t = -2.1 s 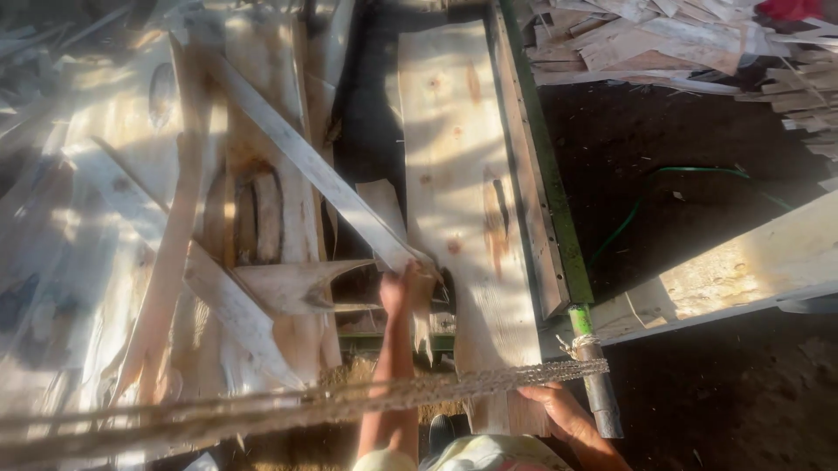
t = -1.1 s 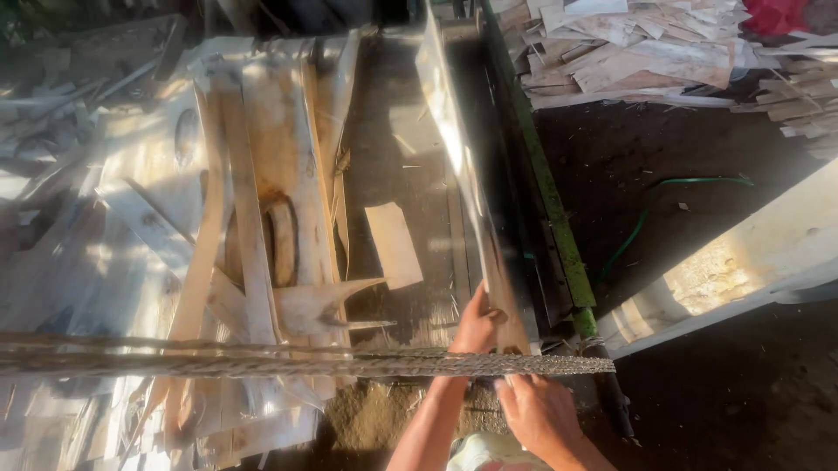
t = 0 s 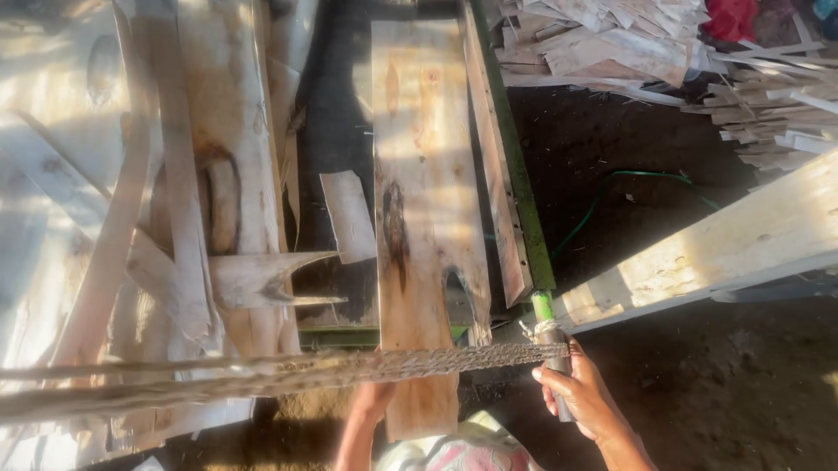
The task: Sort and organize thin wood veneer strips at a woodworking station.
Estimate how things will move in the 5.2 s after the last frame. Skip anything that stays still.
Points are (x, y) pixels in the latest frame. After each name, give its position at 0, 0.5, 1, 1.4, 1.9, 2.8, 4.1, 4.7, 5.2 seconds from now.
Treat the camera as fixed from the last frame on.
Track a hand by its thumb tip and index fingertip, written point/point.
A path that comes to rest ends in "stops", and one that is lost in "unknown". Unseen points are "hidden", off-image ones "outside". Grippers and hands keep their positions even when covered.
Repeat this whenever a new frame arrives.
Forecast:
wide veneer sheet with dark knot: (424, 220) (422, 209) (419, 199) (432, 201) (422, 201) (424, 218) (408, 222) (439, 219) (429, 229)
green cutter blade lever: (516, 196) (504, 188) (506, 194) (506, 215) (515, 196) (519, 193) (511, 203) (522, 195) (514, 209)
left hand: (397, 366)/(395, 343) (401, 345)/(387, 325) (402, 339)/(397, 321) (409, 350)/(402, 330) (397, 340)/(401, 334) (407, 390)/(393, 368) (393, 432)/(387, 409) (416, 388)/(415, 381) (404, 391)/(400, 378)
right hand: (535, 366)/(543, 339) (535, 362)/(542, 333) (527, 362)/(539, 342) (505, 377)/(517, 361) (535, 358)/(541, 346) (540, 363)/(542, 333) (524, 372)/(528, 333) (541, 362)/(541, 336) (521, 369)/(526, 341)

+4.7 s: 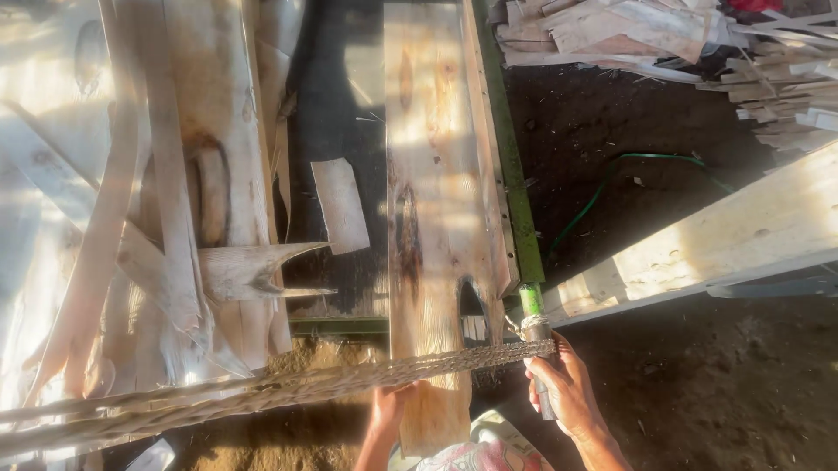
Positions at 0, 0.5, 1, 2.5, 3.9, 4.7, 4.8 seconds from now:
wide veneer sheet with dark knot: (435, 216) (426, 226) (419, 230) (398, 233) (439, 235) (452, 239) (453, 235)
green cutter blade lever: (509, 190) (504, 205) (509, 201) (508, 205) (505, 211) (522, 220) (526, 218)
left hand: (415, 386)/(415, 378) (404, 388)/(400, 375) (395, 446)/(392, 406) (376, 436)/(370, 416) (439, 400)/(440, 387) (446, 398)/(443, 382) (439, 393)/(433, 371)
right hand: (531, 360)/(532, 333) (513, 366)/(520, 338) (507, 367)/(511, 338) (513, 372)/(515, 344) (539, 391)/(542, 363) (537, 403)/(542, 365) (535, 404)/(537, 368)

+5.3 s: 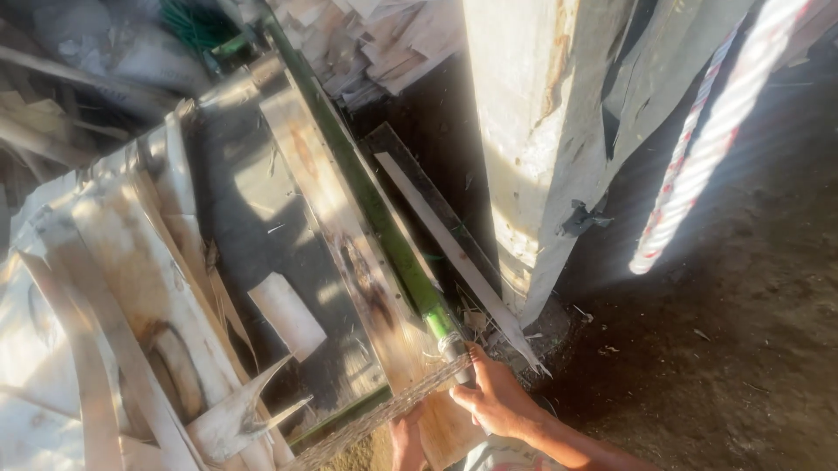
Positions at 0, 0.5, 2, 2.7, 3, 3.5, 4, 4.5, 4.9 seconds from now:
wide veneer sheet with dark knot: (360, 262) (367, 252) (377, 239) (373, 238) (373, 249) (397, 275) (375, 274) (366, 256) (375, 251)
green cutter blade lever: (384, 229) (391, 226) (405, 228) (403, 227) (387, 227) (393, 239) (375, 242) (384, 237) (387, 233)
left hand: (423, 403)/(422, 390) (431, 393)/(420, 376) (432, 345)/(427, 342) (429, 347)/(424, 343) (436, 368)/(426, 352) (458, 411)/(453, 405) (436, 400)/(429, 387) (449, 389)/(445, 375) (448, 387)/(450, 375)
right hand: (453, 389)/(454, 350) (459, 378)/(464, 341) (491, 378)/(495, 351) (490, 378)/(496, 354) (475, 376)/(478, 346) (462, 385)/(469, 349) (448, 391)/(448, 349) (453, 389)/(455, 352) (458, 384)/(462, 345)

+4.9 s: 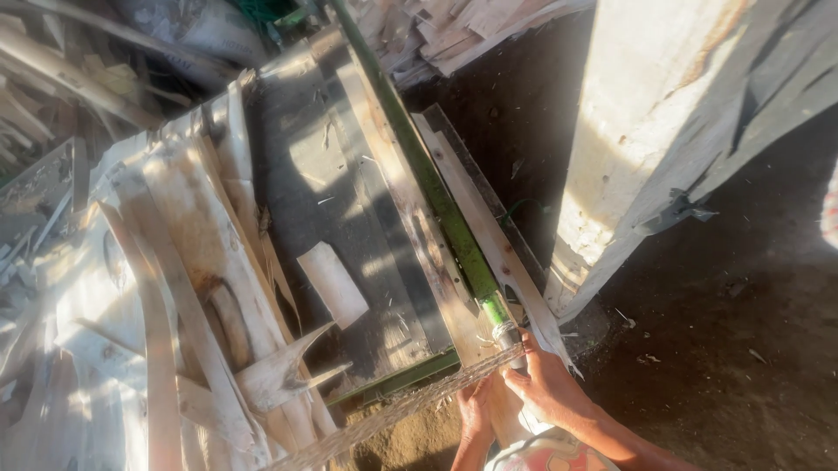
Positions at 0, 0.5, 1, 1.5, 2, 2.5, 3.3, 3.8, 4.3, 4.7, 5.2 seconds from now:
wide veneer sheet with dark knot: (422, 235) (448, 248) (448, 240) (428, 233) (403, 218) (407, 211) (432, 209) (409, 228) (408, 246) (406, 242) (400, 244)
green cutter blade lever: (445, 216) (459, 221) (459, 214) (453, 222) (442, 226) (439, 224) (468, 218) (466, 210) (458, 228) stops
bunch of pale veneer offcuts: (482, 229) (482, 229) (482, 229) (482, 229) (482, 229) (482, 229) (482, 229) (482, 229) (496, 247) (492, 257) (484, 251)
left hand: (486, 375)/(488, 364) (494, 376)/(480, 364) (511, 370)/(510, 362) (491, 359)/(486, 349) (457, 328)/(452, 317) (461, 325)/(435, 314) (477, 323)/(451, 307) (427, 357)/(414, 343) (454, 309)/(425, 301) (451, 309)/(422, 298) (452, 313)/(417, 304)
right hand: (508, 370)/(512, 333) (521, 372)/(521, 346) (524, 366)/(530, 342) (518, 376)/(524, 346) (510, 390)/(521, 363) (516, 386)/(523, 355) (532, 379)/(538, 354) (546, 368)/(538, 337) (553, 360)/(572, 345) (549, 358)/(578, 351) (530, 346)/(547, 346)

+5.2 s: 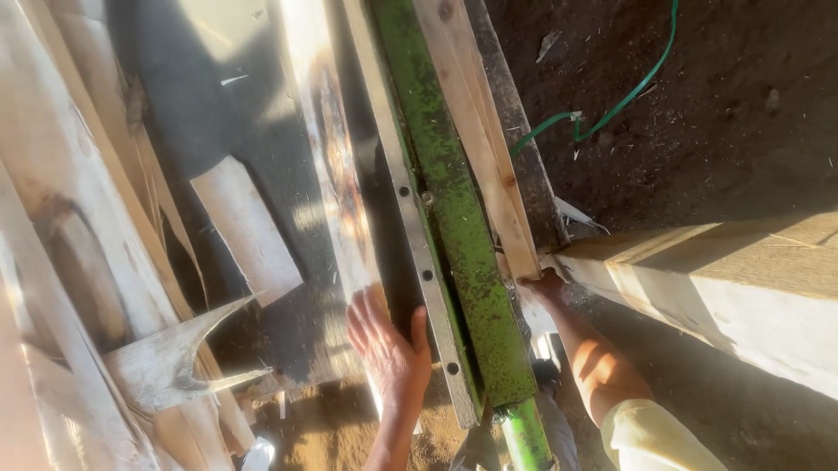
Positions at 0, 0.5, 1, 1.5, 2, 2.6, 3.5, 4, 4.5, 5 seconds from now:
wide veneer sheet with dark knot: (338, 170) (346, 156) (343, 158) (332, 170) (332, 178) (355, 208) (362, 186) (362, 204) (229, 234) (107, 438)
bunch of pale veneer offcuts: (482, 144) (503, 141) (541, 153) (581, 113) (628, 139) (172, 202) outside stops
left hand: (421, 309)/(364, 290) (427, 315)/(370, 295) (428, 315)/(374, 291) (423, 322)/(367, 300) (425, 314)/(367, 292) (436, 327)/(369, 304) (404, 357)/(421, 363) (382, 284)/(393, 263) (107, 330)/(132, 257) outside
right hand: (516, 280)/(534, 278) (527, 298)/(527, 286) (559, 316)/(558, 305) (589, 328)/(579, 314) (651, 383)/(649, 371) (233, 318)/(270, 286) (585, 348)/(574, 341) (474, 458)/(463, 408) (515, 366)/(512, 344) (551, 316)/(540, 324)

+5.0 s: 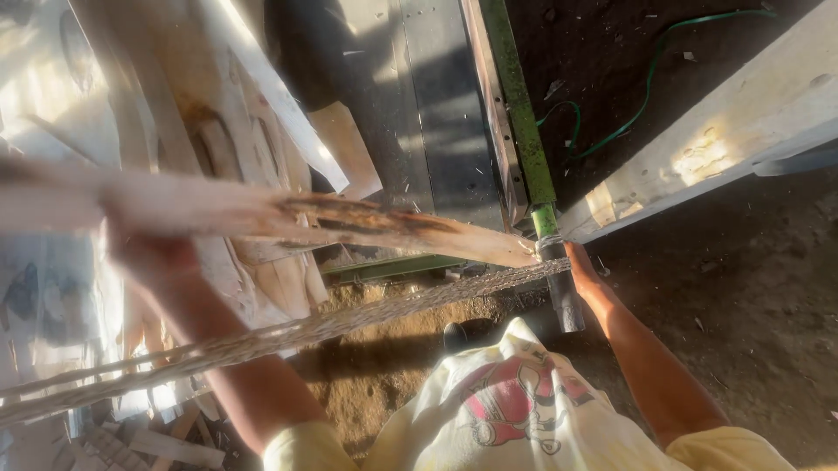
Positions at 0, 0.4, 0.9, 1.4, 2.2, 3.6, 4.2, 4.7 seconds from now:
wide veneer sheet with dark knot: (288, 216) (298, 259) (331, 236) (410, 199) (429, 195) (426, 193) (397, 222) (257, 221)
green cutter blade lever: (513, 111) (513, 111) (560, 106) (525, 111) (504, 128) (511, 141) (504, 134) (493, 118)
left hand: (106, 202)/(118, 175) (156, 258)/(150, 241) (330, 215)/(323, 211) (364, 212)/(364, 210) (383, 202)/(385, 201) (458, 311)/(439, 294) (406, 279)/(403, 272) (264, 260)/(268, 266)
right hand: (551, 243)/(542, 254) (563, 224)/(561, 218) (582, 311)/(575, 258) (546, 301)/(556, 262) (548, 306)/(560, 280) (544, 304)/(556, 276) (545, 303)/(557, 275) (555, 308)/(567, 281)

